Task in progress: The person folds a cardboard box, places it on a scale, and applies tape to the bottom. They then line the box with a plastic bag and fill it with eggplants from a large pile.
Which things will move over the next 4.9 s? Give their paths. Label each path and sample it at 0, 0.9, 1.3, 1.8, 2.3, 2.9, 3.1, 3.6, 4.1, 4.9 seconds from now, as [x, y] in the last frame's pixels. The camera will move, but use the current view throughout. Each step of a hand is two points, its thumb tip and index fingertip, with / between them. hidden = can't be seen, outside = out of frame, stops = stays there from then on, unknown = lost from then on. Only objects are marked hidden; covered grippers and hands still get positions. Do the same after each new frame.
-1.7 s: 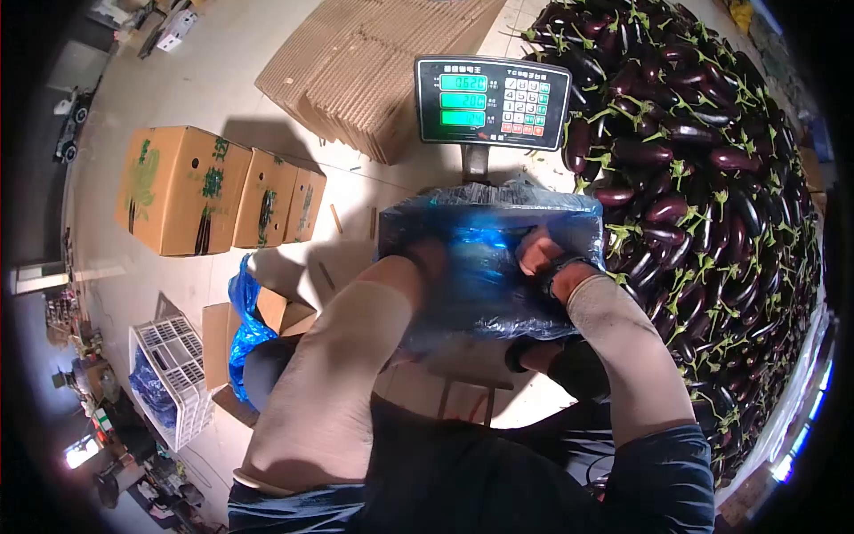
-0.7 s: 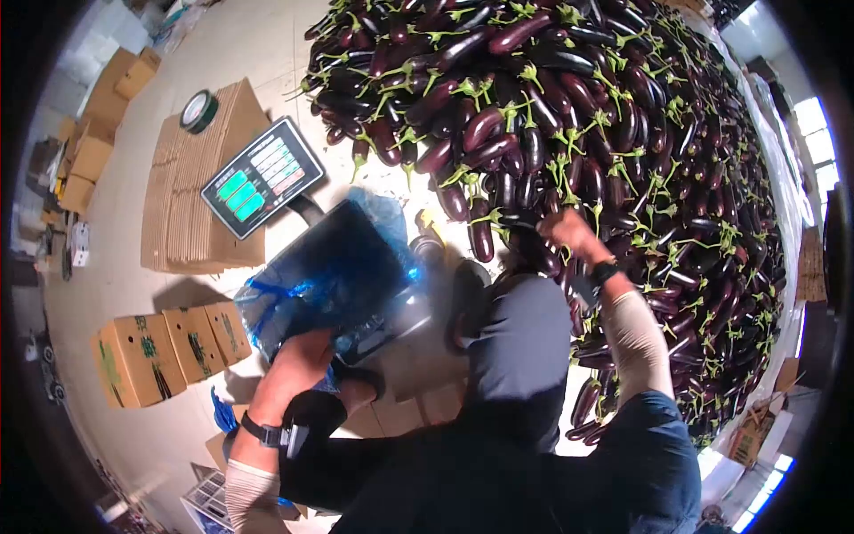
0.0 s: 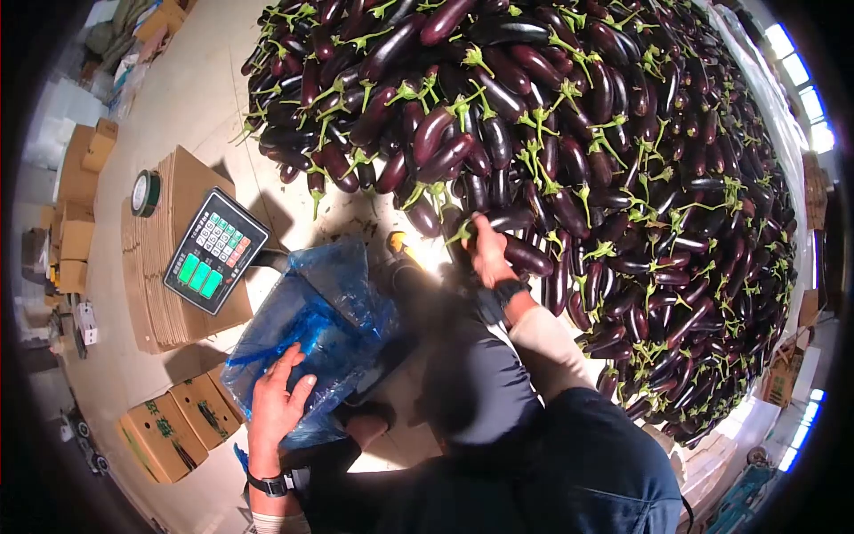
dark eggplant with long green stem: [507, 222] [258, 350] [286, 358] hidden hidden hidden hidden hidden hidden hidden
long purple eggplant: hidden hidden hidden hidden hidden [532, 237] [533, 238] [559, 238] [572, 230] [563, 253]
thick purple eggplant with short stem: [526, 256] [526, 256] [526, 256] [526, 256] [526, 256] [507, 262] [521, 269] stops
left hand: [313, 379]/[296, 347] [269, 384]/[239, 348] [285, 382]/[265, 357] [330, 359]/[327, 350] [344, 368]/[341, 356] [349, 373]/[349, 363] [345, 370]/[342, 362] [333, 356]/[323, 341] [340, 409]/[326, 376] [326, 394]/[330, 384]
right hand: [476, 218]/[475, 222] [546, 178]/[550, 161] [519, 324]/[521, 323] [501, 324]/[504, 321] [500, 288]/[498, 283] [518, 277]/[525, 263] [525, 246]/[538, 247] [553, 255]/[567, 244] [603, 242]/[567, 257] [546, 281]/[561, 273]

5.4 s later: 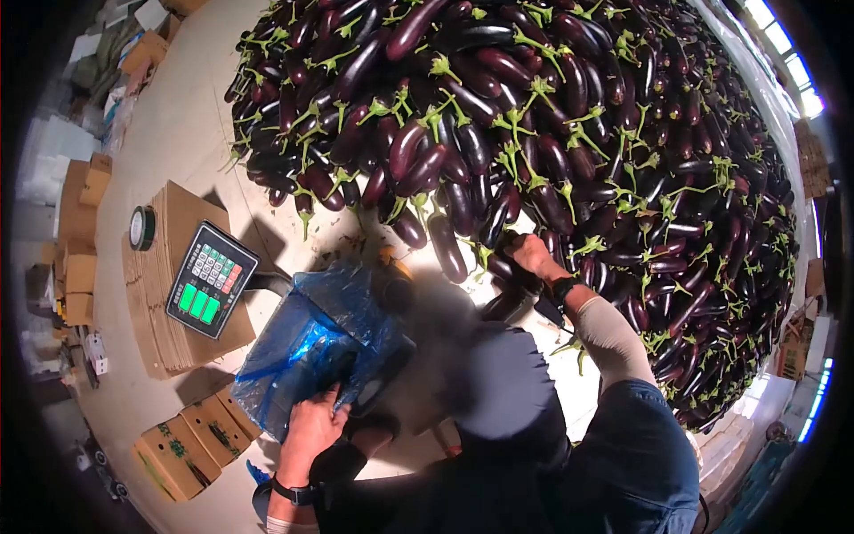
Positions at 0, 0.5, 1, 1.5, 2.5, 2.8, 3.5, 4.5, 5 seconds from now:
slender purple eggplant: [498, 220] [500, 211] [506, 230] [542, 342] [587, 390] [587, 406] [616, 389] stops
plump purple eggplant: hidden hidden hidden [603, 335] [603, 335] [603, 335] [601, 334] [593, 342] [587, 310]
left hand: [344, 411]/[334, 389] [326, 384]/[309, 359] [331, 391]/[314, 364] [319, 384]/[307, 358] [276, 384]/[268, 368] [276, 377]/[269, 363] [276, 384]/[267, 371] [293, 379]/[284, 365] [292, 382]/[285, 366]
right hand: [505, 251]/[512, 248] [478, 230]/[487, 227] [507, 255]/[497, 244] [532, 344]/[533, 348] [566, 396]/[568, 400] [567, 412]/[571, 415] [574, 348]/[579, 353] [572, 353]/[583, 353] [573, 347]/[564, 330]

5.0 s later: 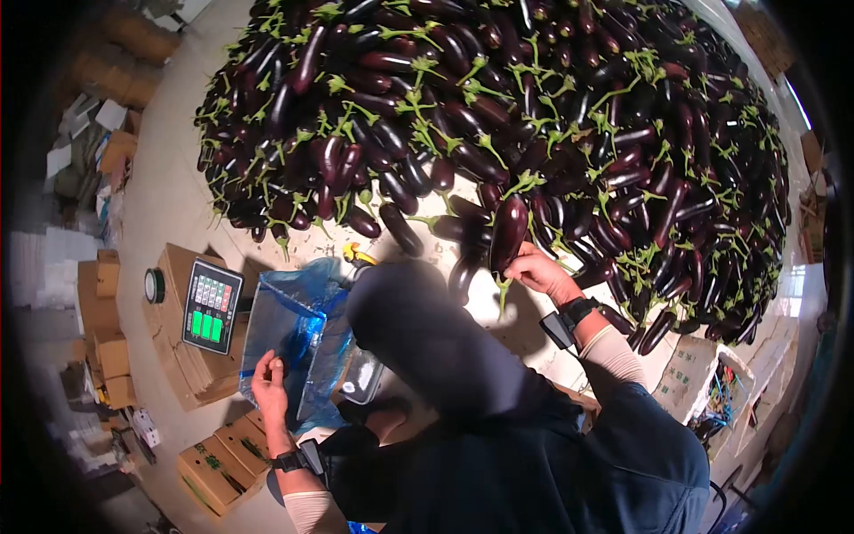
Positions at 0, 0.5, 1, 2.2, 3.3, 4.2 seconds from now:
cardboard box lined with blue plastic bag: [296, 344] [296, 344] [303, 349] [312, 345] [293, 343] [311, 353]
plump purple eggplant: [508, 232] [418, 229] [287, 276] [329, 341] hidden hidden
left hand: [276, 361]/[271, 352] [278, 375]/[271, 362] [309, 389]/[299, 370] [306, 396]/[299, 378] [297, 384]/[287, 367] [317, 349]/[314, 339]
right hand: [511, 273]/[496, 260] [443, 277]/[434, 258] [312, 308]/[310, 259] [332, 337]/[333, 331] [238, 256]/[244, 250] [407, 178]/[421, 167]

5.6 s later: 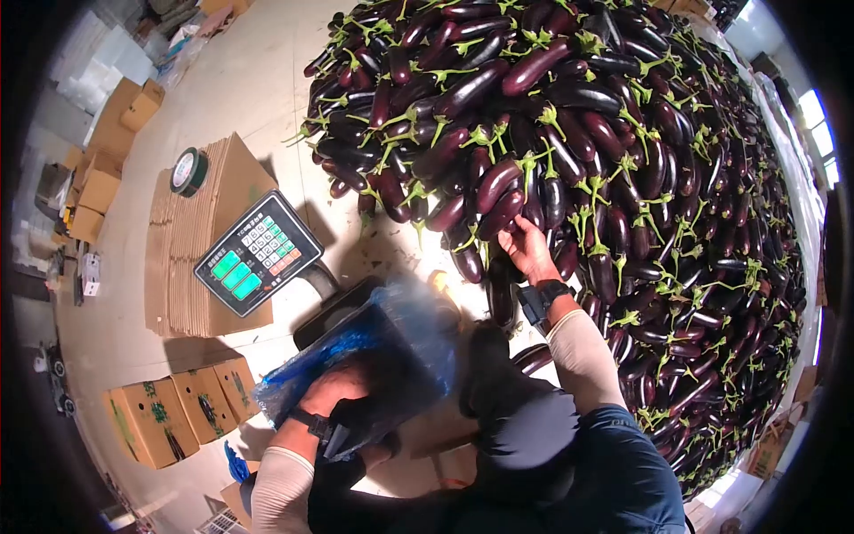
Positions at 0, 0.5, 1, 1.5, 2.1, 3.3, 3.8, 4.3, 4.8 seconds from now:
cardboard box lined with blue plastic bag: [358, 367] [359, 358] [362, 364] [354, 361] [364, 359] [360, 372] [365, 377] [367, 380] [398, 375]
large purple eggplant with curved stem: hidden hidden [655, 170] [655, 170] [657, 157] [610, 213] [497, 245] [498, 303] [322, 434]
left hand: [375, 384]/[385, 362] [380, 380]/[384, 361] [382, 384]/[379, 358] [372, 383]/[370, 354] [377, 385]/[370, 361] [379, 396]/[382, 366] [376, 403]/[376, 380] [378, 412]/[382, 386] [374, 404]/[374, 390]
right hand: [517, 215]/[510, 215] [536, 207]/[537, 208] [561, 290]/[563, 288] [607, 299]/[605, 302] [659, 173]/[673, 173] [642, 191]/[595, 191] [515, 235]/[487, 226] [527, 279]/[510, 275] [325, 423]/[324, 438]

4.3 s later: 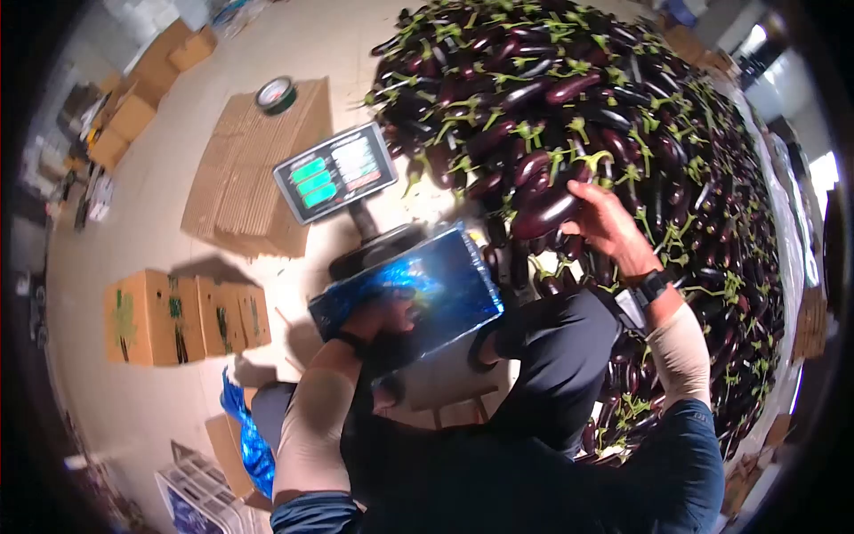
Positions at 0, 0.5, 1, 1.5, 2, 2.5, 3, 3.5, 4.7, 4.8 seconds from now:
cardboard box lined with blue plastic bag: [407, 300] [430, 306] [418, 305] [395, 288] [383, 281] [376, 281] [377, 287] [381, 286] [404, 281] [419, 282]
large purple eggplant with curved stem: [547, 211] [378, 320] [392, 286] [414, 272] [387, 290] [387, 293] [396, 278] [383, 281] hidden hidden
left hand: [412, 331]/[417, 311] [401, 333]/[401, 322] [403, 333]/[402, 322] [383, 296]/[382, 293] [330, 261]/[315, 243] [332, 260]/[327, 253] [331, 261]/[325, 255] [332, 261]/[326, 257] [338, 265]/[331, 250] [357, 265]/[351, 244]
right hand: [573, 183]/[560, 186] [400, 292]/[390, 312] [405, 276]/[402, 279] [422, 278]/[422, 275] [387, 301]/[386, 296] [378, 299]/[374, 295] [417, 271]/[417, 270] [396, 282]/[394, 266] [594, 312]/[597, 308] [583, 346]/[583, 342]

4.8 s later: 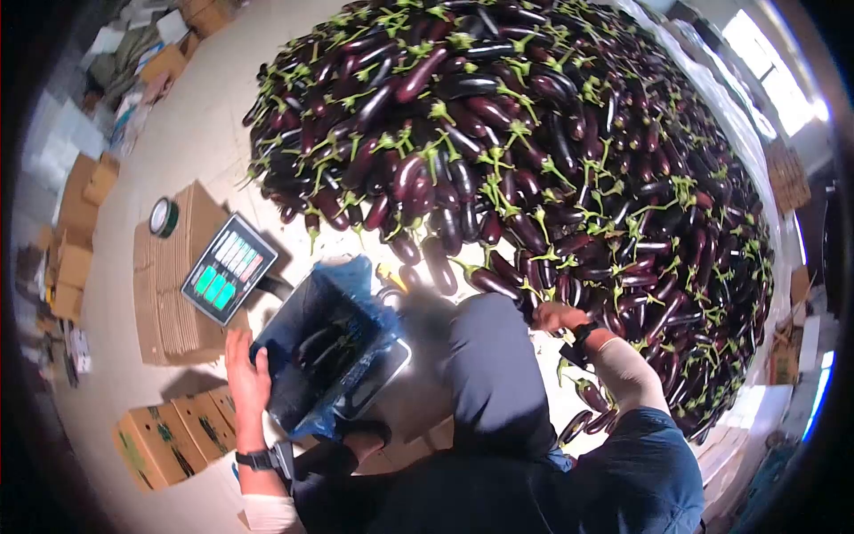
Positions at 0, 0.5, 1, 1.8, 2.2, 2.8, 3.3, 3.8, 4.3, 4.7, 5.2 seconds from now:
cardboard box lined with blue plastic bag: [320, 347] [326, 335] [338, 328] [337, 325] [323, 341] [309, 360] [320, 351] [325, 336] [336, 332] [347, 330] [357, 316]
pair of dark eggplants: hidden [566, 138] [570, 130] [597, 155] [598, 209] [595, 158] [542, 217] [600, 228] [632, 224] [620, 230] [617, 230]
left hand: [263, 354]/[252, 337] [332, 376]/[326, 344] [346, 357]/[336, 334] [329, 342]/[319, 324] [324, 361]/[317, 336] [317, 378]/[308, 350] [348, 365]/[340, 341] [342, 352]/[338, 335] [340, 348]/[335, 335] [358, 340]/[354, 329] [354, 328]/[348, 321]
right hand: [537, 326]/[537, 321] [543, 203]/[547, 202] [571, 158]/[589, 152] [596, 194]/[609, 172] [603, 246]/[611, 225] [599, 212]/[618, 182] [537, 276]/[559, 241] [586, 266]/[609, 249] [626, 231]/[636, 244] [600, 247]/[618, 244] [564, 228]/[578, 205]

